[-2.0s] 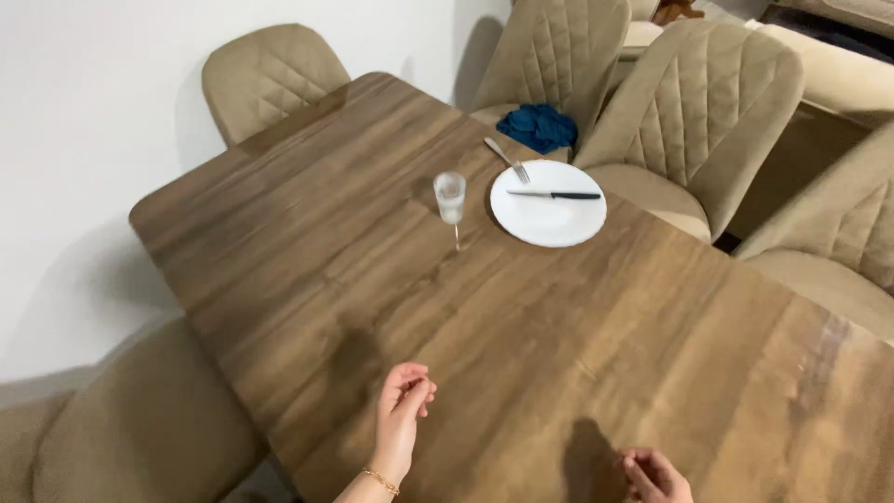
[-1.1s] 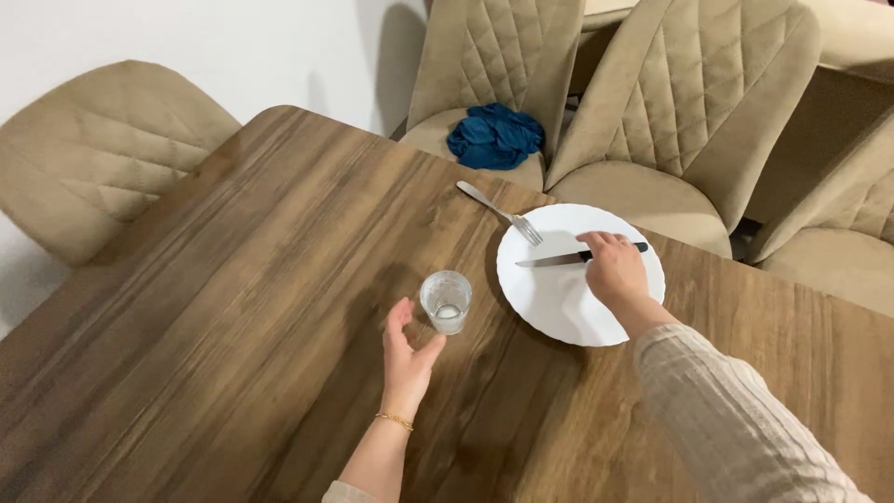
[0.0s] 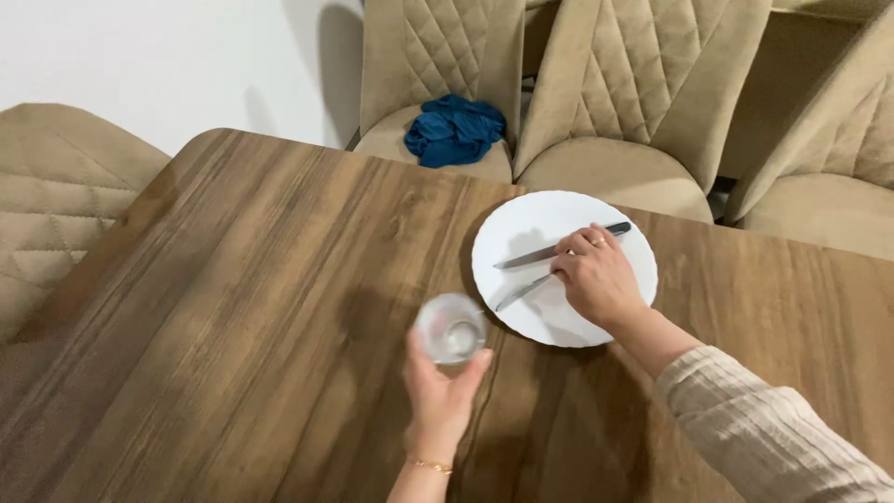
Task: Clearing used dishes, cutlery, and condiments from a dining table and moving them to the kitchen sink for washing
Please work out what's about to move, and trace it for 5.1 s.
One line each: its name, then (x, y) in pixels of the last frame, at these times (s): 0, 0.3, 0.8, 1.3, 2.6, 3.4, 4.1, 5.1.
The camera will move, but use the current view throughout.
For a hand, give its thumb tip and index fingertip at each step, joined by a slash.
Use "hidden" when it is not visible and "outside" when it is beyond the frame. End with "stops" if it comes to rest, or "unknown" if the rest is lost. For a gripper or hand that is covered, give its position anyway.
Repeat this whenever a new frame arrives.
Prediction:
white dinner plate: (563, 268) (563, 268) (561, 277) (563, 312) outside hidden hidden hidden
small clear drinking glass: (451, 330) (558, 311) (561, 288) (564, 327) outside outside hidden hidden
silver fork: (538, 284) (568, 272) (586, 277) (593, 309) outside hidden hidden hidden
black-handled knife: (559, 249) (559, 249) (577, 263) (576, 296) outside hidden hidden hidden
left hand: (486, 351)/(438, 318) (587, 342)/(537, 297) (585, 318)/(528, 281) (575, 361)/(526, 309) outside outside unknown
right hand: (556, 267)/(554, 269) (576, 271)/(569, 264) (619, 307)/(637, 293) (628, 349)/(636, 324) outside outside unknown

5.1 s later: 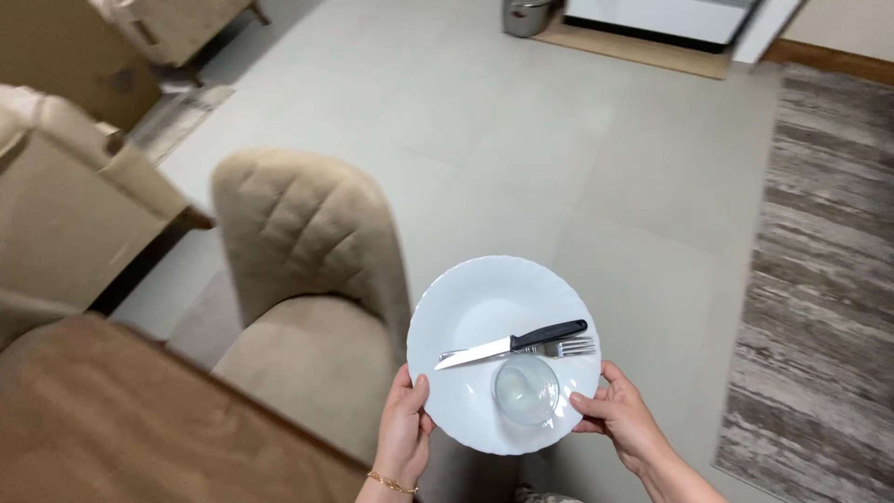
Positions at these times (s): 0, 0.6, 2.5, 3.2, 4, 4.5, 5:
white dinner plate: (503, 354) (656, 267) outside outside outside outside outside
small clear drinking glass: (525, 390) (673, 291) outside outside outside outside outside
silver fork: (524, 349) (695, 267) outside outside outside outside outside
black-handled knife: (511, 344) (668, 260) outside outside outside outside outside
left hand: (424, 375)/(430, 362) (585, 255)/(589, 247) outside outside outside outside outside
right hand: (570, 396)/(576, 371) (710, 318)/(718, 308) outside outside outside outside outside

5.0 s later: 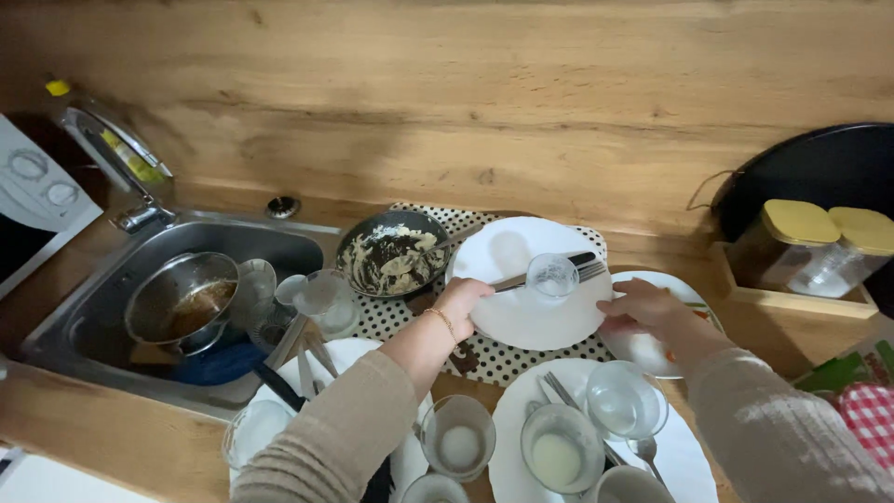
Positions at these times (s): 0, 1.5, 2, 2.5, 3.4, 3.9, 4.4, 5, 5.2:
silver fork: (576, 275) (542, 407) hidden hidden hidden hidden hidden hidden hidden
ribbed glass bowl: hidden (274, 330) (274, 330) (274, 330) (308, 289) (330, 283) (307, 278) (228, 253) (228, 253)
yellow sponge with dark scouring side: hidden hidden hidden (186, 364) hidden hidden (285, 338) (220, 275) (235, 266)
left hand: (498, 291)/(477, 285) outside unknown
right hand: (594, 305)/(612, 285) outside outside outside (343, 362)/(358, 349) (346, 351)/(351, 353) (304, 316)/(325, 311) (208, 272)/(258, 254) (234, 255)/(260, 252)

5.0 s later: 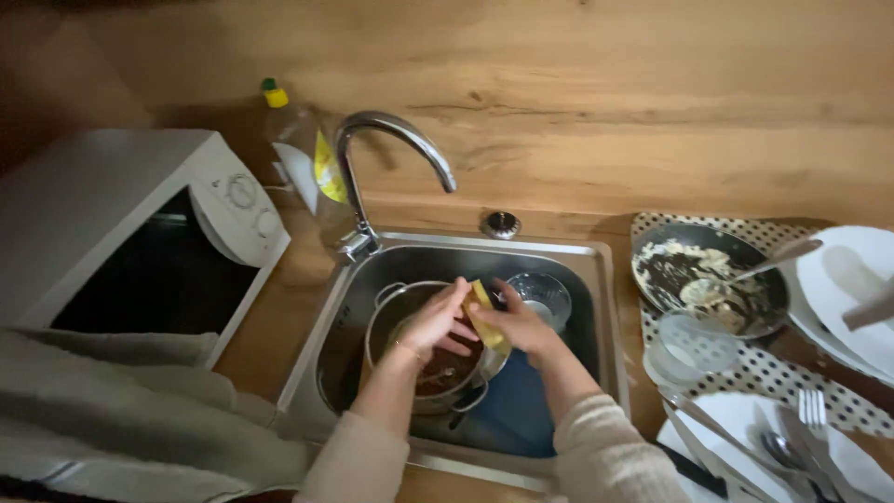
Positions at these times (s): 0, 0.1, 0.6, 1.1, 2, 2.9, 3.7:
yellow sponge with dark scouring side: (485, 316) (482, 301) (441, 262) (428, 269) (459, 315) (493, 302) (568, 300)
curved chrome faucet spout: (377, 122) (377, 122) (339, 133) (351, 132) stops
left hand: (464, 271)/(468, 285) (447, 241)/(436, 236) (412, 229)/(416, 203) (352, 255)/(356, 248) (366, 257)/(347, 242) (411, 293)/(396, 273) (441, 318)/(438, 303)
right hand: (469, 312)/(492, 284) (478, 288)/(482, 280) (462, 233)/(434, 254) (442, 235)/(425, 257) (467, 287)/(460, 301) (481, 312)/(502, 284) (549, 323)/(592, 259)

